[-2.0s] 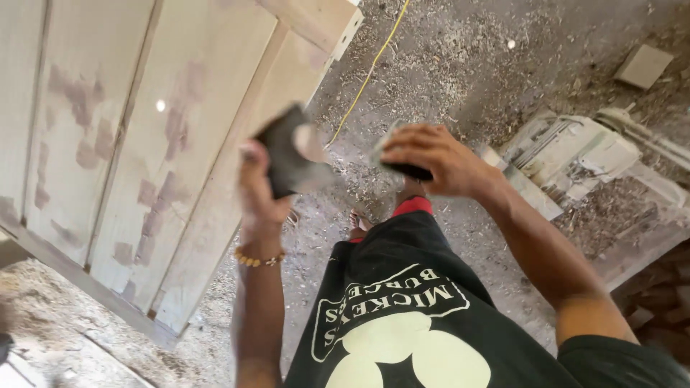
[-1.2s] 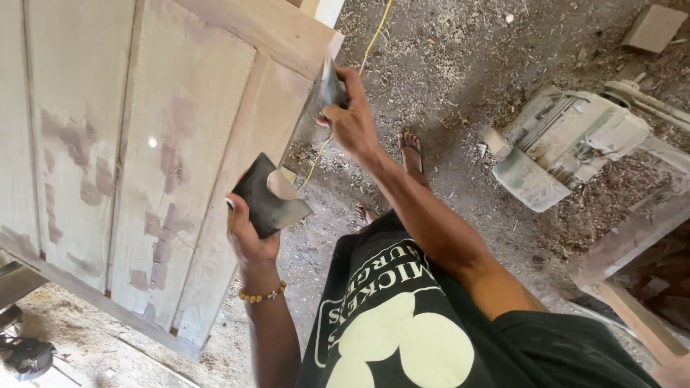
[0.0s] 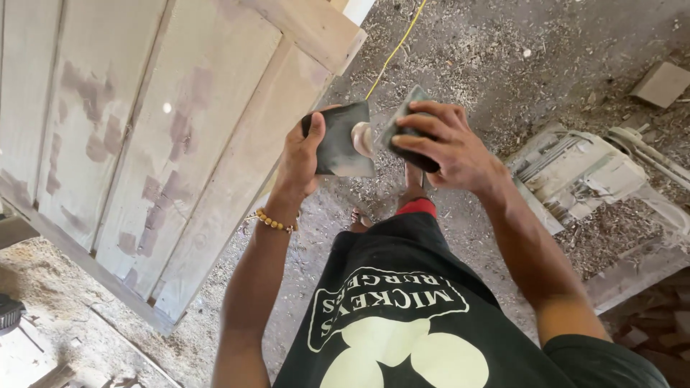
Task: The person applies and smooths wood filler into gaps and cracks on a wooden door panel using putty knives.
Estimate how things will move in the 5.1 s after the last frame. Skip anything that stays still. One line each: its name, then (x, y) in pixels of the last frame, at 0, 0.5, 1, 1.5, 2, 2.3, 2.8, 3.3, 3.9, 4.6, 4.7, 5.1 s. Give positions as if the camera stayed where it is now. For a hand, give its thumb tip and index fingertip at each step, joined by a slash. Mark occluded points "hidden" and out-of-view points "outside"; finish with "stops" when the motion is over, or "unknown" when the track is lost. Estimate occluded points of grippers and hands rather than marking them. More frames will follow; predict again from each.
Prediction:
wide dark steel putty knife with black grip: (342, 140) (268, 138) (261, 181) (335, 152) (314, 155) (326, 142) (345, 140) (287, 130) (291, 164) (342, 156) (343, 162) (278, 163)
blue-grey steel putty knife with black grip: (411, 129) (376, 76) (354, 87) (370, 150) (373, 80) (384, 122) (408, 131) (385, 99) (353, 90) (395, 140) (383, 155) (373, 108)
left hand: (316, 113)/(339, 109) (226, 124)/(249, 111) (223, 171)/(242, 160) (300, 134)/(321, 128) (279, 142)/(302, 130) (289, 131)/(307, 121) (317, 120)/(335, 116) (251, 117)/(271, 106) (257, 154)/(275, 142) (316, 135)/(333, 138) (326, 137)/(341, 139) (241, 155)/(260, 143)
right hand: (415, 164)/(393, 143) (370, 96)/(367, 74) (355, 105)/(350, 79) (372, 162)/(358, 146) (373, 101)/(370, 66) (389, 146)/(381, 114) (412, 165)/(397, 141) (385, 107)/(386, 86) (353, 111)/(346, 82) (408, 177)/(379, 159) (400, 182)/(364, 174) (376, 136)/(362, 118)

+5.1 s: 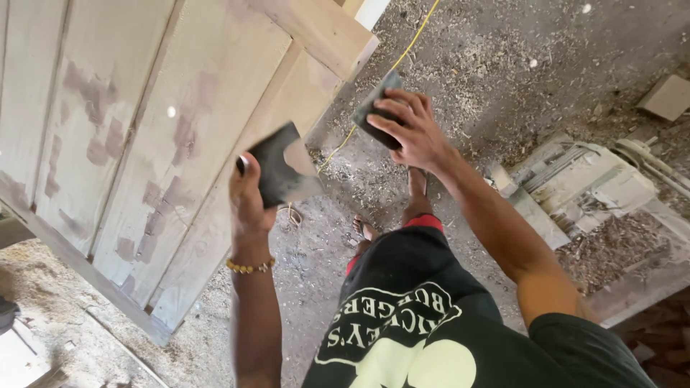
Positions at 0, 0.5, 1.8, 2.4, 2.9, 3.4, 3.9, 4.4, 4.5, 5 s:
wide dark steel putty knife with black grip: (282, 166) (318, 202) (328, 149) (303, 177) (314, 174) (320, 174) (340, 171) (353, 151) (348, 151) (351, 144)
blue-grey steel putty knife with black grip: (381, 110) (373, 71) (404, 129) (375, 75) (372, 74) (384, 74) (395, 94) (422, 110) (414, 88) (406, 124)
left hand: (245, 157)/(264, 145) (287, 192)/(306, 184) (306, 139)/(317, 130) (274, 173)/(287, 160) (285, 167)/(300, 157) (292, 167)/(307, 159) (307, 165)/(326, 158) (322, 135)/(342, 130) stops
right hand: (383, 139)/(370, 120) (360, 95)/(352, 96) (419, 161)/(387, 149) (361, 95)/(353, 95) (361, 97)/(353, 97) (369, 98)/(362, 98) (390, 117)/(383, 100) (410, 137)/(404, 114) (405, 111)/(403, 83) (411, 146)/(401, 117)

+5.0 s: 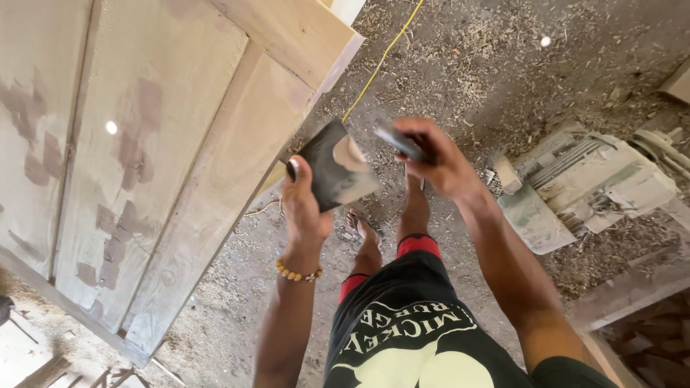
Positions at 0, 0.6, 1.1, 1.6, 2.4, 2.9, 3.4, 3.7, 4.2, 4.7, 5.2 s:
wide dark steel putty knife with black grip: (333, 167) (366, 176) (268, 199) (263, 219) (306, 297) outside outside outside outside outside (117, 387)
blue-grey steel putty knife with black grip: (401, 141) (421, 165) (361, 109) (335, 112) (366, 281) outside outside outside outside (172, 338) (159, 351)
left hand: (298, 157)/(317, 148) (341, 150)/(358, 144) (224, 195)/(247, 173) (224, 215)/(245, 195) (258, 289)/(288, 262) outside outside outside outside outside/(103, 384) outside/(107, 383)
right hand: (408, 167)/(396, 134) (442, 200)/(402, 184) (354, 126)/(362, 92) (338, 130)/(335, 100) (394, 299)/(356, 294) outside outside outside outside (174, 345)/(171, 335) (170, 353)/(149, 355)

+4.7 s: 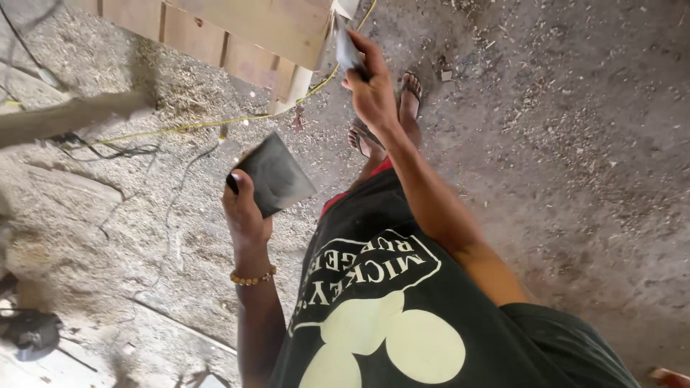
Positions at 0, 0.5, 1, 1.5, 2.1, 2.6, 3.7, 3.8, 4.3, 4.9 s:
wide dark steel putty knife with black grip: (273, 176) (273, 185) (310, 154) (239, 167) (232, 203) (214, 233) (285, 224) (276, 220) (284, 187) (233, 106)
blue-grey steel putty knife with black grip: (348, 51) (334, 79) (344, 170) (345, 186) (272, 211) (257, 204) (285, 183) (307, 195) (341, 184) (359, 86)
left hand: (239, 174)/(256, 162) (238, 182)/(255, 186) (266, 155)/(292, 131) (206, 205)/(214, 150) (225, 254)/(225, 182) (203, 255)/(206, 199) (243, 201)/(268, 190) (241, 200)/(266, 189) (262, 172)/(269, 159) (183, 91)/(195, 84)
right hand: (349, 75)/(350, 36) (343, 99)/(326, 69) (347, 180)/(331, 153) (349, 201)/(334, 182) (285, 221)/(262, 225) (292, 220)/(247, 229) (293, 182)/(296, 145) (303, 192)/(305, 161) (350, 195)/(333, 184) (356, 91)/(356, 60)

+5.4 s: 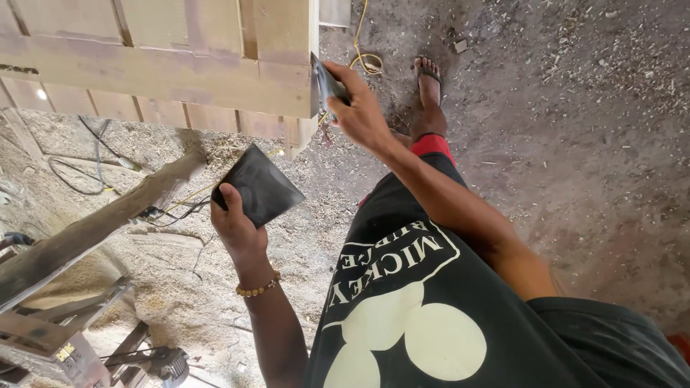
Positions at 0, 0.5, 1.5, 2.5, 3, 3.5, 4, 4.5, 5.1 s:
wide dark steel putty knife with black grip: (259, 186) (275, 184) (300, 167) (247, 159) (266, 185) (274, 206) (290, 181) (355, 134) (356, 130)
blue-grey steel putty knife with black grip: (328, 84) (332, 111) (336, 133) (369, 116) (338, 82) (326, 102) (332, 123) (384, 112) (389, 89)
left hand: (221, 187)/(236, 180) (240, 182)/(253, 174) (265, 172)/(277, 159) (218, 167)/(223, 143) (232, 191)/(239, 168) (243, 209)/(251, 191) (253, 190)/(269, 170) (329, 131)/(333, 119) (338, 124)/(333, 115)
right hand: (328, 101)/(324, 65) (337, 127)/(320, 98) (355, 142)/(325, 120) (376, 131)/(345, 120) (344, 97)/(323, 74) (329, 116)/(315, 91) (335, 131)/(322, 117) (397, 138)/(379, 108) (424, 114)/(374, 97)

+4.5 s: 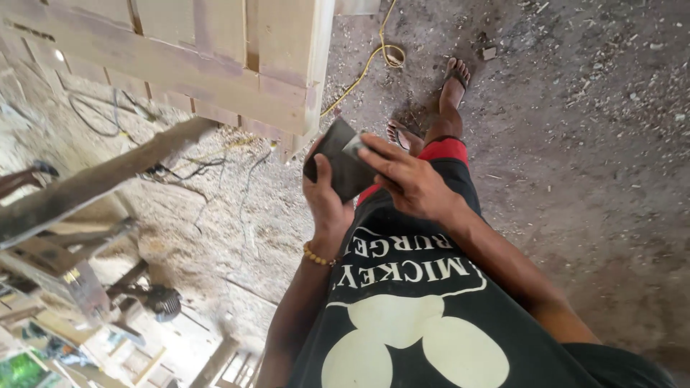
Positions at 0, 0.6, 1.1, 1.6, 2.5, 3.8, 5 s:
wide dark steel putty knife with black grip: (343, 160) (343, 160) (262, 196) (280, 242) (293, 213) (250, 247) (261, 227)
blue-grey steel putty knife with black grip: (367, 155) (380, 127) (338, 137) (302, 106) (257, 229) (191, 96) (226, 226)
left hand: (317, 156)/(326, 140) (325, 154)/(325, 139) (241, 205)/(244, 184) (264, 246)/(268, 230) (272, 217)/(283, 204) (238, 257)/(242, 239) (242, 235)/(251, 219)
right hand: (376, 179)/(360, 154) (409, 155)/(363, 134) (342, 145)/(333, 122) (317, 122)/(314, 100) (270, 236)/(248, 225) (198, 100)/(182, 85) (235, 236)/(217, 217)

